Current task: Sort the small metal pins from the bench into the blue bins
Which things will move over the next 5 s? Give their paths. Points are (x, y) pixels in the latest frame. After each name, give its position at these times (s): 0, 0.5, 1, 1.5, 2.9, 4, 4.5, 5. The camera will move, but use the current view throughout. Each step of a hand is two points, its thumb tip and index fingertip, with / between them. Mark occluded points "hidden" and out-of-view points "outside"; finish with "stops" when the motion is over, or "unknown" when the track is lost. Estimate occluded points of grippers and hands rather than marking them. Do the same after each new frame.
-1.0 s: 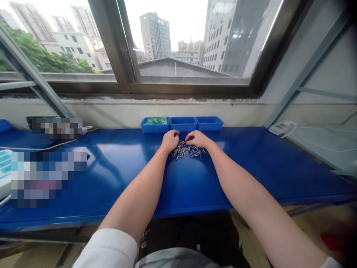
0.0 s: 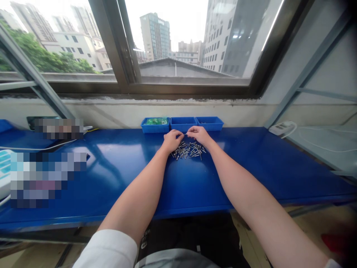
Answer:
small metal pin: hidden hidden hidden hidden (184, 135) (203, 121) hidden hidden
right hand: (187, 134)/(188, 134) (201, 130)/(203, 120) (187, 141)/(187, 140) (182, 147)/(180, 146) (184, 135)/(185, 137) (204, 126)/(203, 123) (202, 130)/(206, 120) (193, 139)/(191, 139)

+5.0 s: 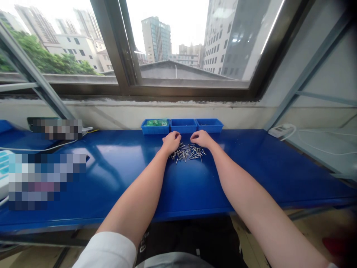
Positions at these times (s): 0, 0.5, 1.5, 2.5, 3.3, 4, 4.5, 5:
right hand: (193, 141)/(191, 141) (192, 142)/(190, 143) (190, 136)/(186, 131) (193, 135)/(192, 127) (185, 147)/(183, 147) (187, 135)/(188, 141) (188, 132)/(188, 134) (200, 131)/(199, 124)

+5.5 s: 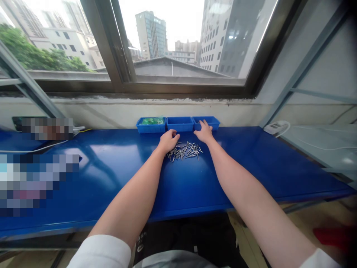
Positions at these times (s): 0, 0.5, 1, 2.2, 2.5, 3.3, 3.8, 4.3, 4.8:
small metal pin: hidden hidden hidden (181, 133) (187, 125) hidden hidden hidden hidden
right hand: (195, 132)/(199, 121) (187, 138)/(187, 138) (188, 143)/(188, 144) (183, 134)/(182, 133) (189, 129)/(187, 125) (195, 131)/(199, 121) (183, 139)/(190, 138) (182, 138)/(186, 139) (181, 136)/(187, 139)

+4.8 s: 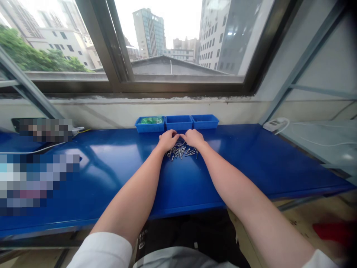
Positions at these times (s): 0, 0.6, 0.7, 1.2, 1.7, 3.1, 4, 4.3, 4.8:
left hand: (178, 135)/(178, 134) (184, 140)/(183, 143) (183, 139)/(183, 142) (181, 134)/(181, 138) (178, 134)/(180, 134) (179, 135)/(180, 136) (182, 136)/(182, 140) stops
right hand: (180, 134)/(186, 137) (183, 128)/(186, 136) (182, 128)/(185, 136) (183, 132)/(181, 131) (186, 128)/(188, 118) (184, 147)/(184, 144) (179, 131)/(185, 133) (181, 133)/(182, 133) (182, 133)/(181, 132)

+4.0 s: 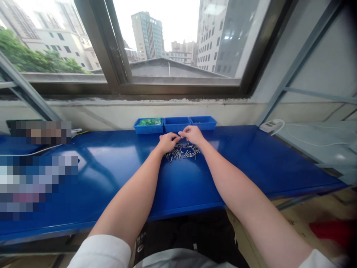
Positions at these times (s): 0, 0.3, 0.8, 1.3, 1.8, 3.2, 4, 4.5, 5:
small metal pin: (180, 136) (179, 135) (179, 134) (188, 121) hidden hidden hidden hidden hidden
small metal pin: hidden hidden hidden hidden hidden hidden (179, 134) (183, 127) hidden
left hand: (180, 137)/(180, 141) (178, 137)/(177, 142) (178, 136)/(178, 141) (178, 134)/(177, 133) (178, 135)/(176, 133) (177, 135)/(177, 135) stops
right hand: (178, 133)/(183, 134) (180, 134)/(181, 134) (180, 135)/(180, 133) (191, 126)/(190, 121) (194, 131)/(197, 120) (178, 145)/(178, 145) (180, 134)/(179, 135) (188, 128)/(186, 126) (197, 130)/(201, 122)

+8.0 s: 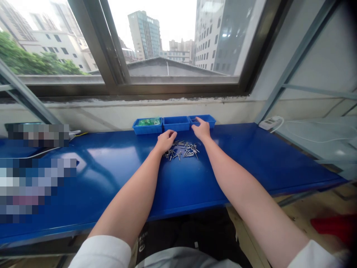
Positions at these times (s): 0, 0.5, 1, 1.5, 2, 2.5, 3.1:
right hand: (193, 126)/(195, 118) (194, 128)/(198, 120) (179, 149)/(177, 145) (178, 142)/(178, 143) (179, 134)/(180, 135) (180, 134)/(180, 133) (183, 132)/(182, 132)

